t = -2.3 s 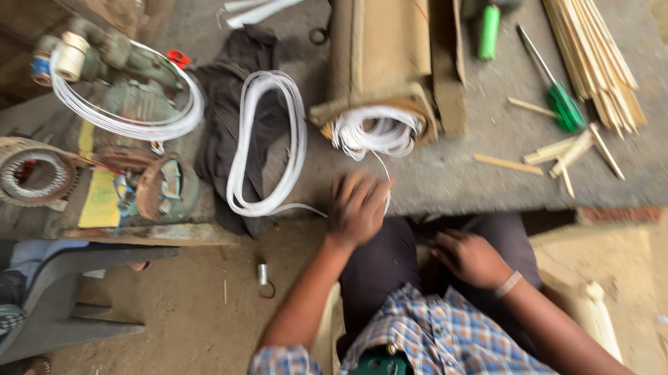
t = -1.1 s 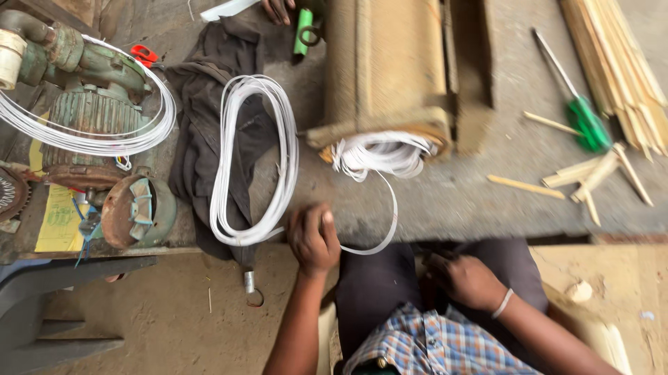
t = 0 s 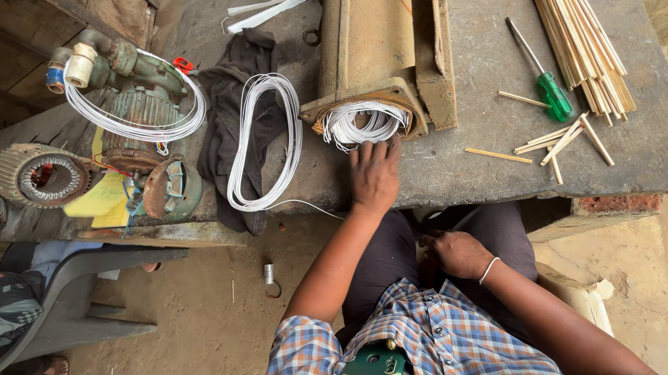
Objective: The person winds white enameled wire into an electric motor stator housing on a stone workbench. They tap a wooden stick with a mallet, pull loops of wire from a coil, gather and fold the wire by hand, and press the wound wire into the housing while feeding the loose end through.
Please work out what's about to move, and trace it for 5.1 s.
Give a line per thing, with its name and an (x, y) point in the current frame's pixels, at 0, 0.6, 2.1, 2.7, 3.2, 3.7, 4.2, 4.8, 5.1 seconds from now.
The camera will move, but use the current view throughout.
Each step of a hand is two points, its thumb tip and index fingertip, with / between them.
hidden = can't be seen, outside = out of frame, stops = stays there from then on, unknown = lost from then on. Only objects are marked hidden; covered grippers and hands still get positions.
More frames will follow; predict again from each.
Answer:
left hand: (389, 159)/(393, 137) (390, 150)/(395, 138) (433, 126)/(400, 115) (434, 119)/(397, 109) (434, 120)/(394, 137) (432, 117)/(396, 123) (428, 117)/(384, 95) (439, 133)/(399, 102) (436, 136)/(397, 103)
right hand: (430, 255)/(424, 238) (428, 257)/(423, 243) (429, 261)/(427, 249) (427, 256)/(425, 243) (423, 262)/(418, 248) (423, 265)/(418, 254) (425, 261)/(430, 253) (424, 262)/(420, 251) (425, 263)/(420, 252)

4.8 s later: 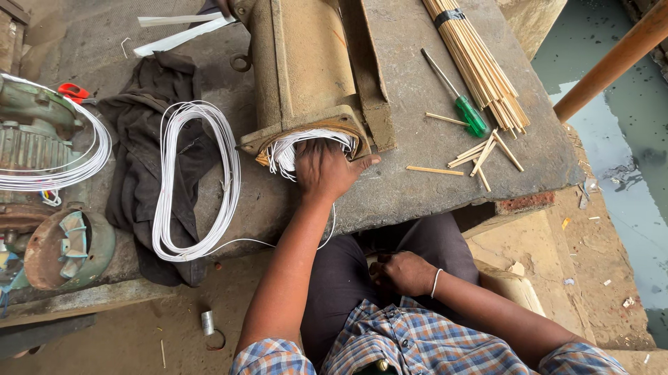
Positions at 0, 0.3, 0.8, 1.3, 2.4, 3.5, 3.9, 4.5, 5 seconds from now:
left hand: (380, 160)/(338, 132) (377, 163)/(336, 133) (378, 158)/(336, 137) (377, 158)/(332, 137) (373, 158)/(328, 136) (375, 159)/(327, 134) (374, 157)/(330, 137) (370, 163)/(331, 146) (371, 161)/(329, 138)
right hand: (378, 285)/(372, 274) (379, 286)/(372, 276) (380, 285)/(374, 277) (380, 283)/(376, 276) (382, 230)/(361, 237) (383, 228)/(361, 241) (382, 231)/(360, 244) (377, 238)/(373, 237) (368, 239)/(363, 242)

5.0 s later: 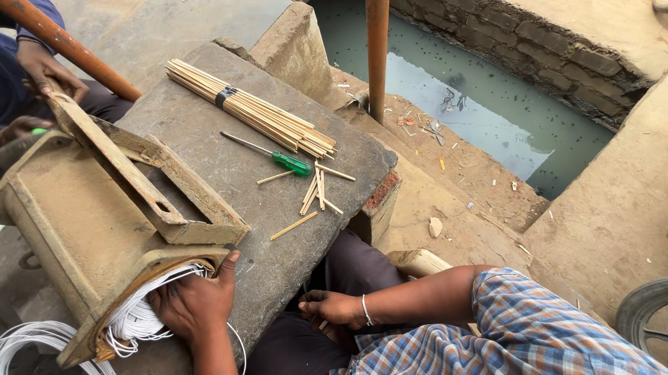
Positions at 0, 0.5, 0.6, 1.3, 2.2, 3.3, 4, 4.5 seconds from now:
right hand: (299, 305)/(299, 309) (297, 305)/(297, 307) (296, 305)/(297, 306) (300, 303)/(300, 306) (304, 294)/(302, 296) stops

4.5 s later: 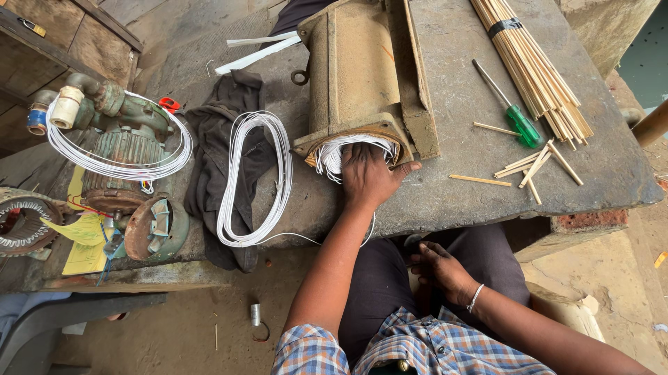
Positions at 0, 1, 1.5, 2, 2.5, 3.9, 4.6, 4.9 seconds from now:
left hand: (419, 166)/(376, 143) (420, 163)/(378, 147) (417, 163)/(373, 138) (373, 176)/(371, 157) (376, 166)/(372, 162) (256, 143)/(277, 125) (265, 131)/(275, 123) (268, 130)/(274, 124)
right hand: (423, 244)/(419, 245) (420, 245)/(415, 244) (416, 248)/(412, 246) (417, 250)/(412, 248) (417, 244)/(409, 245) (411, 249)/(407, 254) stops

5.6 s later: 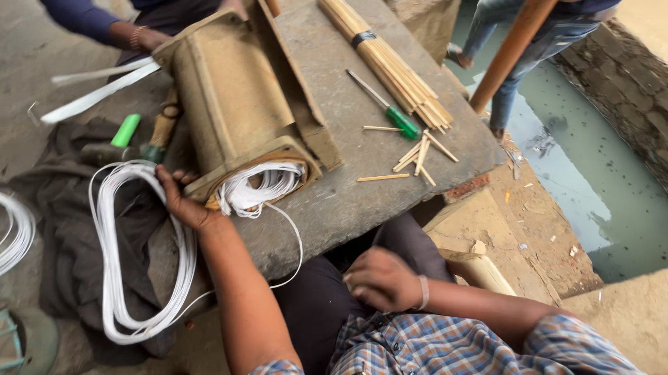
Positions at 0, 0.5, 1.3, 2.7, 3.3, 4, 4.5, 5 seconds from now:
left hand: (160, 173)/(160, 166) (159, 173)/(165, 164) (164, 172)/(166, 162) (165, 170)/(175, 166) (165, 169)/(175, 167) (164, 173)/(173, 170) (164, 175)/(173, 171) (223, 217)/(229, 207)
right hand: (357, 293)/(350, 280) (373, 175)/(378, 128) (343, 57)/(326, 54) (330, 76)/(284, 80) (330, 77)/(286, 79) (325, 83)/(283, 81) stops

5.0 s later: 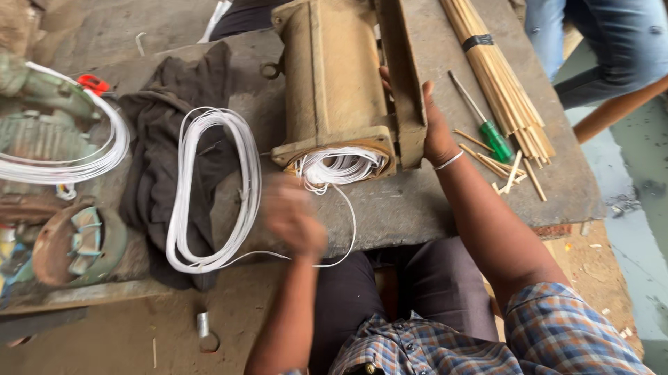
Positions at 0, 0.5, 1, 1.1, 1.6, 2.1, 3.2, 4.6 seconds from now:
left hand: (295, 187)/(301, 179) (391, 153)/(369, 137) (392, 151)/(366, 141) (393, 151)/(367, 143) (393, 148)/(369, 150) (420, 175)/(365, 148) (234, 128)/(249, 114) (240, 128)/(256, 120)
right hand: (429, 84)/(386, 71) (420, 87)/(382, 71) (419, 83)/(378, 74) (418, 80)/(373, 80) (420, 84)/(379, 74) (433, 76)/(389, 66) stops

